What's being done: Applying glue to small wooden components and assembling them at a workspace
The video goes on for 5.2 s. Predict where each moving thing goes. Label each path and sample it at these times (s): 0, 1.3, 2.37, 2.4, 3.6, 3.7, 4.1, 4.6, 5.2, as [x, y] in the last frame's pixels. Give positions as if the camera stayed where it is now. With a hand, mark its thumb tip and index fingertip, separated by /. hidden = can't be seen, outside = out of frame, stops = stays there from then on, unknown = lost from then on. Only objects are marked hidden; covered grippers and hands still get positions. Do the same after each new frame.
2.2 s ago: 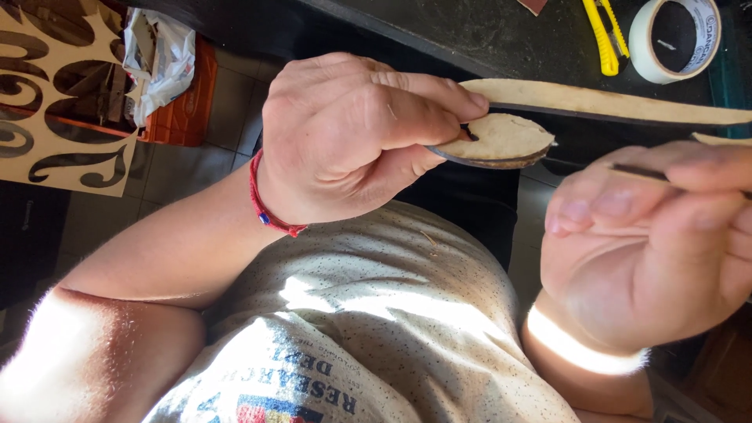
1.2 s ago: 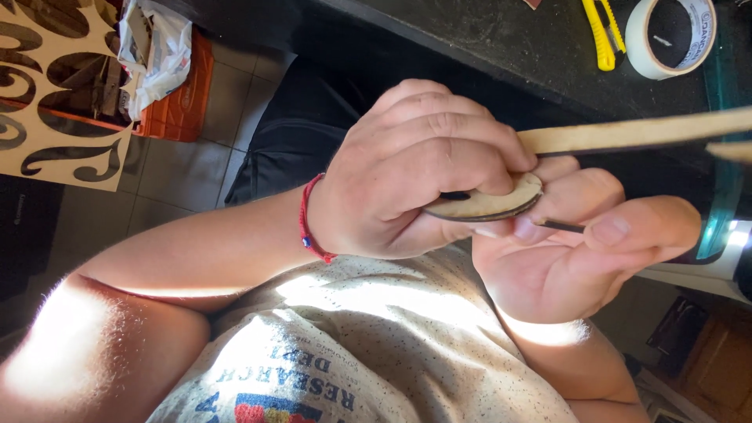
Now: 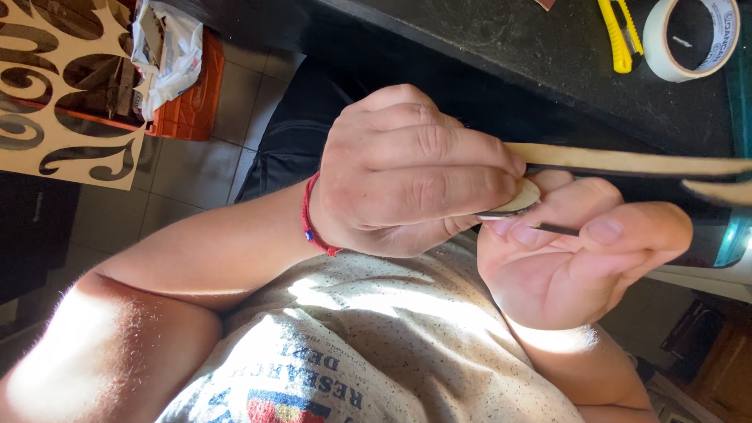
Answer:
curved wooden cutout: [582, 159] [576, 94] [570, 87] [566, 87] [554, 76] [556, 75] [541, 68] [587, 62] [616, 100]
thin wooden stick: [564, 230] [566, 195] [538, 195] [536, 194] [535, 202] [562, 203] [585, 208] [588, 235] [526, 158]
left hand: [480, 205]/[513, 187] [517, 188]/[519, 159] [535, 178]/[521, 156] [535, 178]/[520, 155] [518, 185]/[515, 155] [516, 182]/[520, 148] [534, 166]/[544, 140] [519, 173]/[521, 166] [514, 186]/[505, 220]
right hand: [632, 256]/[597, 235] [560, 215]/[589, 209] [523, 218]/[543, 221] [524, 219]/[542, 220] [533, 230]/[546, 217] [568, 230]/[587, 217] [590, 221]/[593, 196] [608, 262]/[616, 233] [536, 204]/[544, 181]

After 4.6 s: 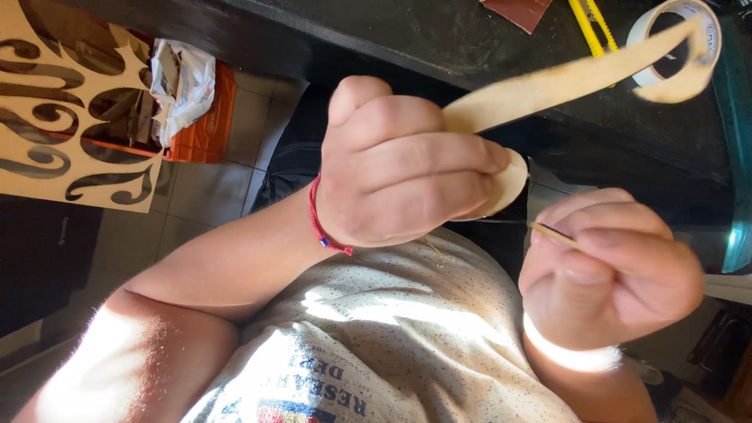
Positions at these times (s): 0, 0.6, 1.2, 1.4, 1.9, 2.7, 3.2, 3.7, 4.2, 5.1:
curved wooden cutout: [541, 90] [582, 117] [571, 167] [556, 127] [559, 129] [542, 213] [527, 250] [530, 256] [541, 273] [544, 244]
thin wooden stick: [564, 240] [509, 171] [535, 166] [544, 165] [536, 229] [532, 232] [534, 245] [522, 239] [533, 245] [530, 238]
left hand: [489, 187]/[495, 180] [494, 198]/[488, 229] [489, 216]/[487, 174] [482, 206]/[496, 172] [463, 229]/[477, 195] [478, 238]/[480, 197] [473, 214]/[487, 194] [478, 221]/[491, 203] [488, 232]/[499, 202] [497, 251]/[507, 210]
right hand: [580, 264]/[590, 237] [520, 213]/[527, 191] [501, 198]/[516, 194] [568, 193]/[543, 180] [553, 242]/[552, 232] [570, 236]/[548, 221] [559, 268]/[550, 241] [542, 236]/[535, 228] [604, 283]/[549, 247] [573, 274]/[543, 246]

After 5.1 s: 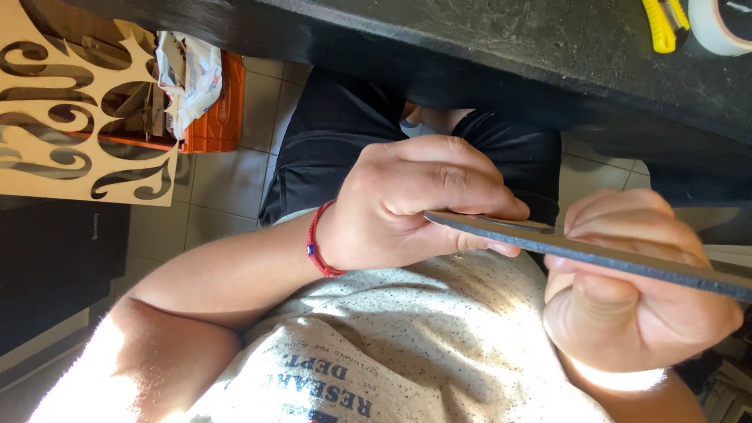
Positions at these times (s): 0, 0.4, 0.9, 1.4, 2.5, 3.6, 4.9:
curved wooden cutout: [564, 248] [572, 226] [577, 248] [587, 234] [503, 32] [537, 63] [496, 17]
thin wooden stick: [550, 236] [549, 233] [567, 239] [587, 246] [519, 253] [545, 225] [585, 99]
left hand: [509, 256]/[522, 208] [508, 242]/[517, 199] [515, 257]/[523, 211] [520, 258]/[525, 210] [475, 198]/[477, 217] [491, 217]/[500, 212] [461, 179]/[464, 180]
right hand: [598, 286]/[564, 246] [558, 241]/[562, 230] [606, 269]/[595, 231] [625, 251]/[609, 238] [542, 282]/[558, 254] [569, 246]/[576, 236] [613, 94]/[606, 91]

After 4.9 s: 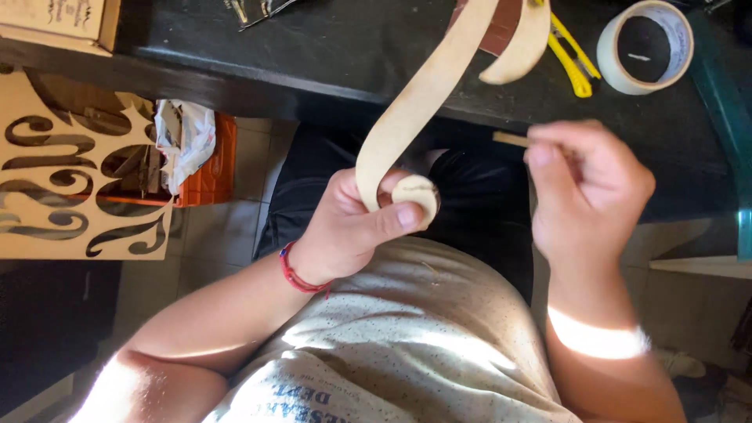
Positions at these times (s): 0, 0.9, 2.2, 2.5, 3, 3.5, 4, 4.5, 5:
curved wooden cutout: [429, 88] [479, 129] [498, 142] [503, 132] [513, 148] [500, 125] [496, 116] [480, 139] [431, 98]
thin wooden stick: [521, 141] [486, 87] stops
left hand: [418, 214]/[423, 214] [412, 198]/[416, 187] [436, 210]/[411, 224] [437, 217]/[418, 229] [431, 208]/[412, 225] [428, 192]/[411, 206] [431, 207]/[416, 210] [412, 183]/[413, 189] [367, 163]/[370, 166]
right hand: [539, 137]/[534, 134] [443, 190]/[449, 172] [448, 223]/[464, 222] [458, 215]/[474, 209] [455, 212]/[461, 215] [449, 191]/[456, 196] [464, 182]/[472, 196] [438, 192]/[447, 207] [554, 59]/[567, 16]

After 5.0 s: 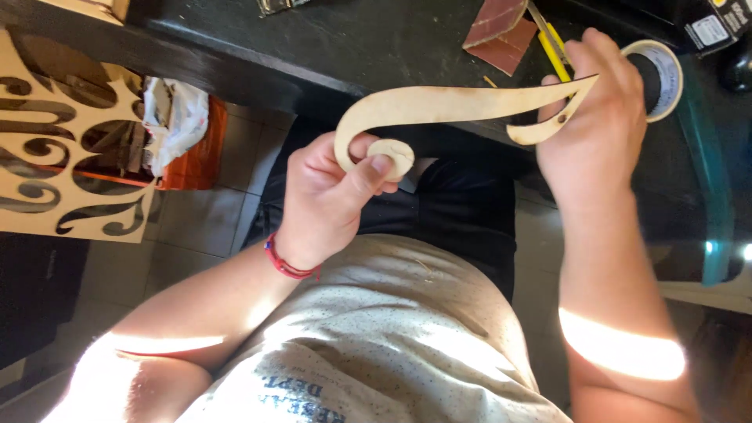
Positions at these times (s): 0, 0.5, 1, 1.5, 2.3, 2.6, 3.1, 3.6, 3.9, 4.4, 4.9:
curved wooden cutout: [452, 103] [435, 89] [487, 155] [495, 171] [466, 137] [475, 148] [470, 143] [483, 159] [489, 170] [490, 183] [484, 184]
yellow utility knife: [555, 53] [600, 85] [469, 224] [472, 232] [478, 262] [474, 259] [471, 256] [505, 254] [488, 251] [457, 232] [454, 232]
left hand: [386, 158]/[386, 161] [374, 160]/[389, 162] [424, 199]/[432, 199] [438, 215]/[448, 206] [411, 185]/[419, 174] [418, 193]/[429, 183] [414, 189]/[419, 177] [428, 199]/[438, 194] [430, 208]/[437, 206] [436, 221]/[439, 207] [441, 230]/[448, 221]
right hand: [558, 81]/[573, 45] [611, 105]/[600, 84] [462, 231]/[453, 234] [441, 227]/[463, 241] [477, 279]/[459, 261] [474, 274]/[454, 274] [477, 273]/[453, 243] [507, 261]/[490, 249] [479, 260]/[471, 217] [464, 240]/[450, 205] [463, 240]/[446, 206]

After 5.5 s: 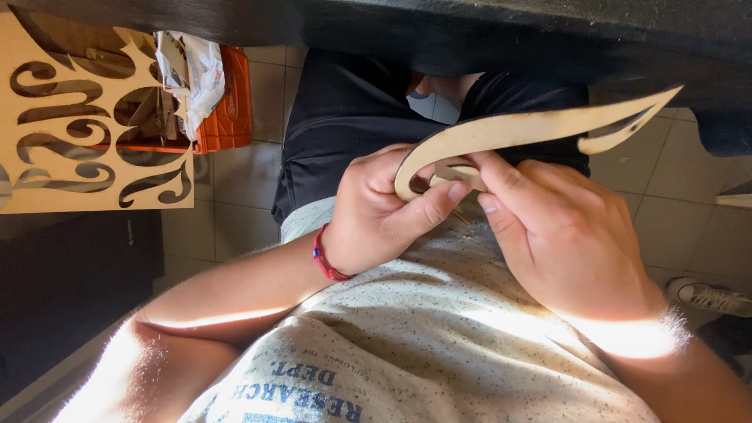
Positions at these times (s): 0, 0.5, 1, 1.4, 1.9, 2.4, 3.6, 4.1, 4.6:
curved wooden cutout: [517, 129] [536, 129] [533, 129] [525, 132] [521, 148] [522, 141] [417, 36] [425, 40] [424, 37]
yellow utility knife: [476, 180] [489, 195] [488, 195] [482, 194] [480, 200] [476, 195] [647, 114] [608, 148] outside
left hand: [459, 187]/[443, 200] [470, 207]/[472, 181] [473, 204]/[461, 197] [471, 202]/[462, 200] [474, 207]/[444, 221] [474, 206]/[466, 205] [391, 139]/[392, 133] [398, 137]/[395, 142] [394, 139]/[397, 139]
right hand: [495, 197]/[470, 142] [498, 203]/[482, 150] [500, 203]/[480, 154] [500, 205]/[476, 160] [497, 207]/[469, 172] [495, 210]/[474, 163] [697, 65]/[637, 73] [644, 113]/[612, 120] outside

